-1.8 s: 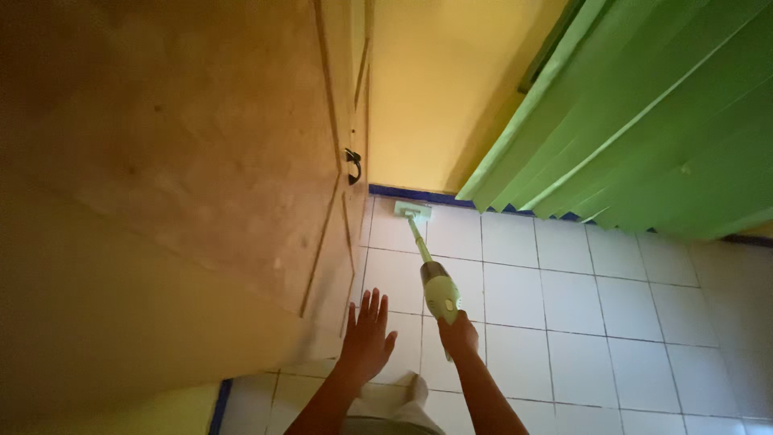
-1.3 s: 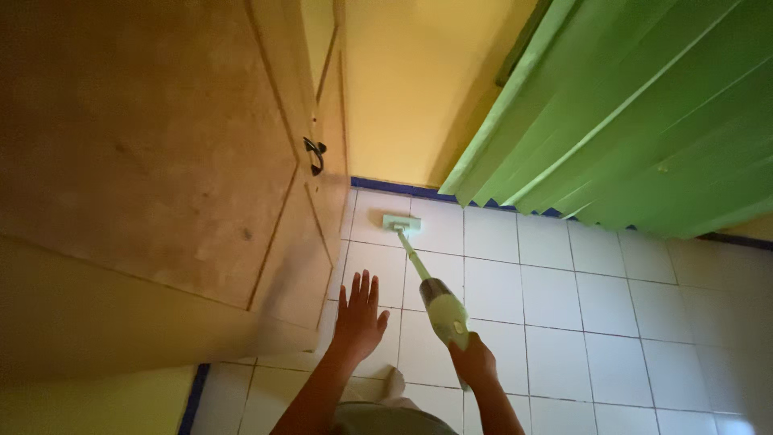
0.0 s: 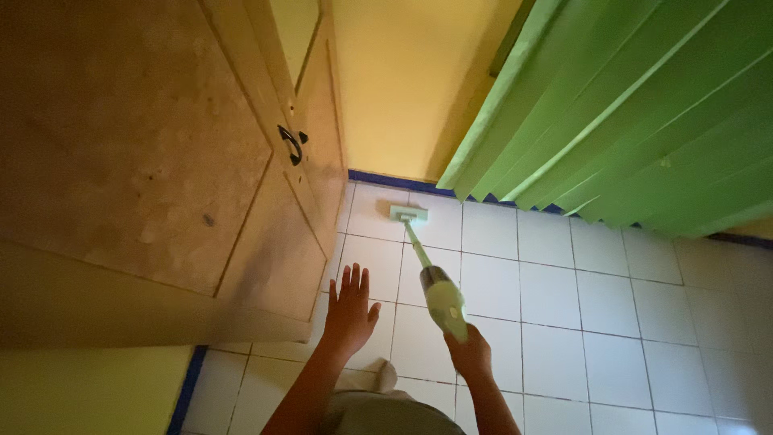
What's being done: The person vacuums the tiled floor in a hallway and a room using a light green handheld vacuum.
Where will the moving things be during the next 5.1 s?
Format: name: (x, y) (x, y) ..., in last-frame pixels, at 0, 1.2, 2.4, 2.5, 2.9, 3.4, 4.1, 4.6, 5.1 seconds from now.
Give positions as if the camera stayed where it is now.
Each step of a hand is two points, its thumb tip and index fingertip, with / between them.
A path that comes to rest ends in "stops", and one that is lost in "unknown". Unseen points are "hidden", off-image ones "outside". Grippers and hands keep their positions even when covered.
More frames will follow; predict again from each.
light green stick vacuum: (435, 279) (436, 287) (394, 399) (396, 412) outside outside outside outside (372, 430)
left hand: (378, 305)/(362, 269) (372, 332)/(358, 296) outside/(309, 421) outside/(311, 427) outside outside outside outside outside
right hand: (446, 332)/(459, 328) (443, 339)/(456, 334) outside outside outside outside outside outside outside

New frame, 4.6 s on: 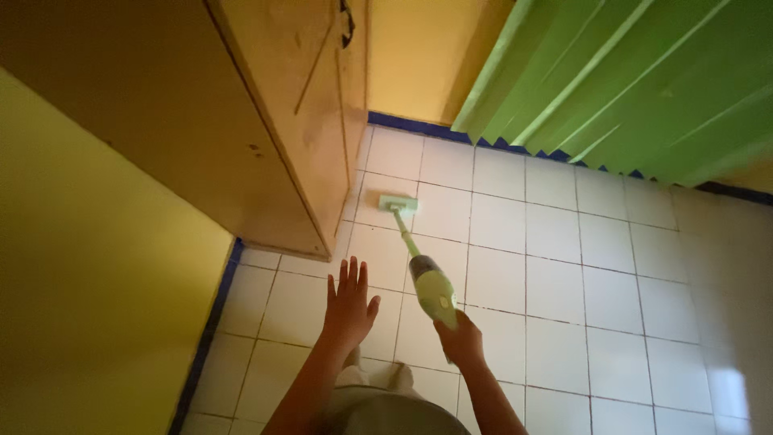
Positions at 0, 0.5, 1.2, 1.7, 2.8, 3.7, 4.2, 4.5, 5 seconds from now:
light green stick vacuum: (424, 268) (410, 255) (400, 321) (384, 317) (355, 305) (432, 375) (448, 308) (450, 272) (462, 232)
left hand: (376, 298)/(361, 265) (349, 295)/(333, 261) (367, 333)/(351, 296) (352, 354)/(340, 321) (302, 315)/(296, 273) (375, 393)/(372, 347) (391, 314)/(389, 271) (398, 266)/(397, 226) (413, 231)/(409, 194)
right hand: (438, 323)/(449, 315) (416, 303)/(426, 301) (417, 389)/(427, 373) (394, 380)/(407, 366) (350, 369)/(366, 361) outside (442, 363)/(457, 358) (446, 323)/(458, 321) (460, 273)/(473, 271)

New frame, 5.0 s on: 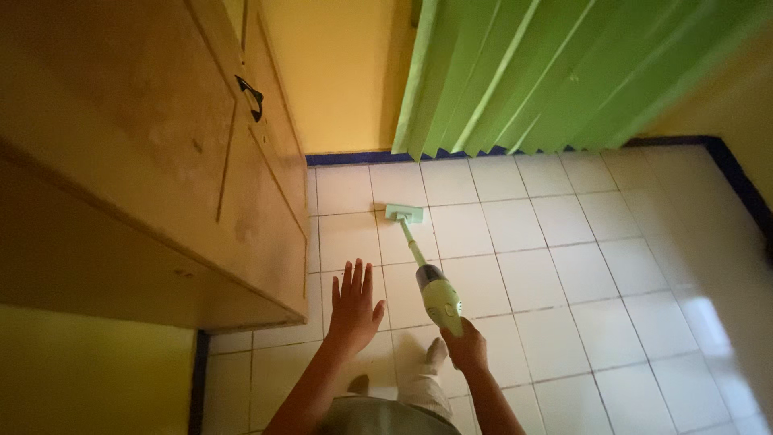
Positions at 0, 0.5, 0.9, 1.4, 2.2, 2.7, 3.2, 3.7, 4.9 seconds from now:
light green stick vacuum: (431, 278) (458, 225) (461, 198) (446, 173) (494, 204) (520, 217) (502, 190) (486, 172) (566, 213)
left hand: (382, 303)/(367, 265) (436, 250)/(414, 221) (442, 237)/(419, 209) (425, 202)/(406, 173) (471, 215)/(450, 188) (499, 237)/(476, 209) (484, 214)/(462, 188) (471, 192)/(451, 166) (553, 230)/(533, 203)
right hand: (441, 323)/(453, 315) (474, 265)/(483, 259) (475, 231)/(482, 229) (457, 208)/(464, 207) (519, 242)/(523, 235) (549, 255)/(551, 250) (522, 223)/(526, 221) (502, 207)/(507, 204) (595, 249)/(596, 243)

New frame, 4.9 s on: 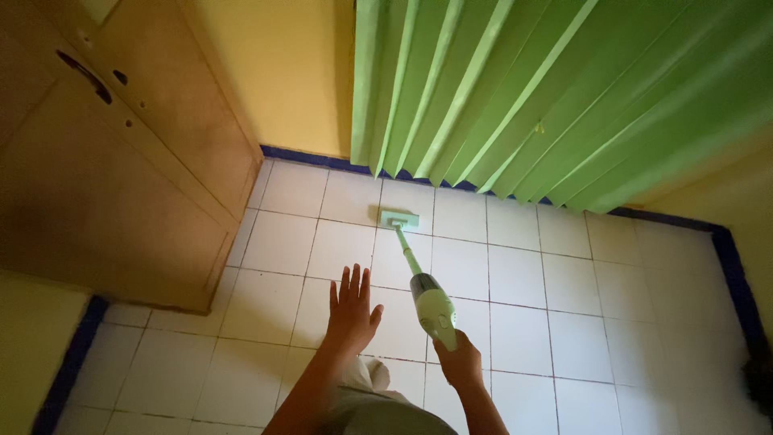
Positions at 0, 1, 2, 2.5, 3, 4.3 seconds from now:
light green stick vacuum: (425, 288) (410, 228) (458, 317) (452, 318) (447, 391) (428, 396)
left hand: (380, 307)/(365, 270) (345, 251)/(333, 218) (420, 327)/(402, 289) (420, 361)/(399, 325) (391, 411)/(373, 371) outside
right hand: (436, 339)/(448, 332) (411, 269)/(423, 269) (476, 382)/(484, 372) (462, 376)/(472, 368) outside outside

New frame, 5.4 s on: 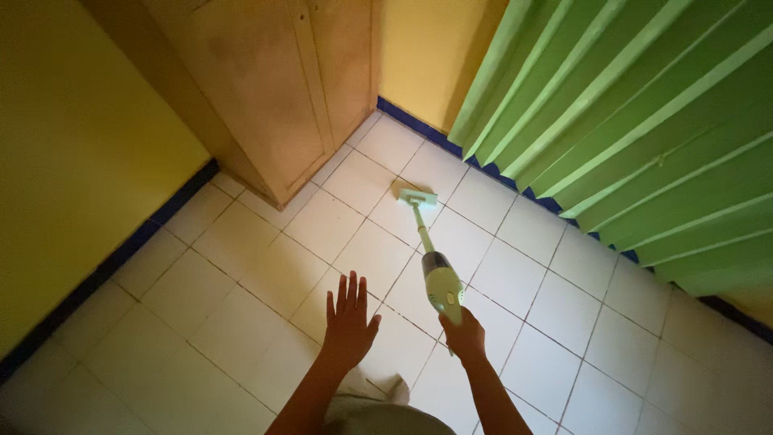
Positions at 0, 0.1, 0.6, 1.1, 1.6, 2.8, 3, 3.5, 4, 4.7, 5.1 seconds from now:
light green stick vacuum: (436, 266) (433, 260) (417, 271) (406, 242) (411, 288) (378, 281) (377, 290) (368, 291) (363, 276) (453, 336) (496, 346)
left hand: (379, 316)/(360, 278) (374, 306)/(357, 268) (366, 282)/(350, 245) (348, 282)/(329, 246) (362, 308)/(342, 271) (332, 338)/(306, 302) (327, 331)/(301, 296) (327, 337)/(300, 301) (317, 336)/(289, 302) (394, 365)/(377, 323) (436, 368)/(423, 325)
right hand: (440, 315)/(450, 310) (436, 309)/(448, 305) (429, 330)/(440, 320) (413, 289)/(420, 290) (427, 348)/(438, 334) (392, 333)/(401, 324) (396, 346)/(403, 333) (391, 346)/(400, 330) (382, 328)/(396, 313) (470, 406)/(483, 395) (505, 412)/(517, 409)

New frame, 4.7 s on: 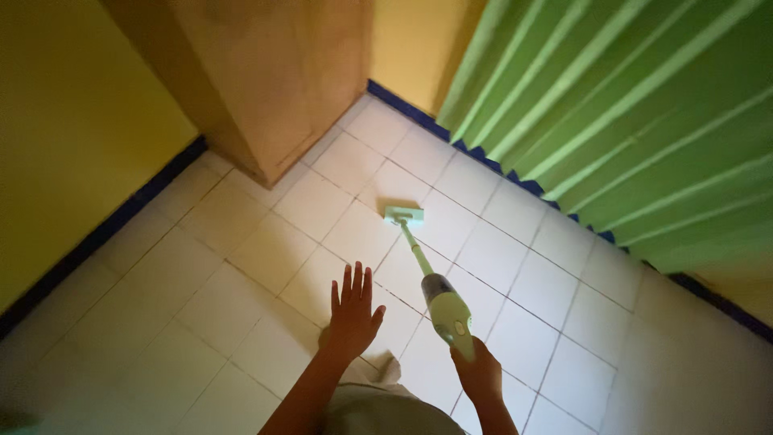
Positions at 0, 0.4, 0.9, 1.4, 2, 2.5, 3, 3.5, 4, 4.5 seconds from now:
light green stick vacuum: (437, 288) (478, 297) (484, 246) (487, 188) (491, 165) (497, 204) (512, 274) (531, 249) (551, 209) (564, 200)
left hand: (381, 308)/(365, 270) (420, 311)/(409, 271) (432, 254)/(424, 217) (435, 185)/(433, 151) (423, 161)/(424, 130) (441, 197)/(444, 163) (465, 258)/(467, 220) (484, 239)/(485, 203) (505, 190)/(508, 157) (515, 188)/(513, 155)
right hand: (452, 348)/(465, 340) (485, 355)/(496, 354) (481, 292)/(492, 296) (475, 223)/(486, 230) (477, 198)/(488, 202) (483, 244)/(497, 245) (498, 325)/(516, 327) (518, 293)/(527, 295) (539, 246)/(550, 248) (555, 235)/(564, 237)

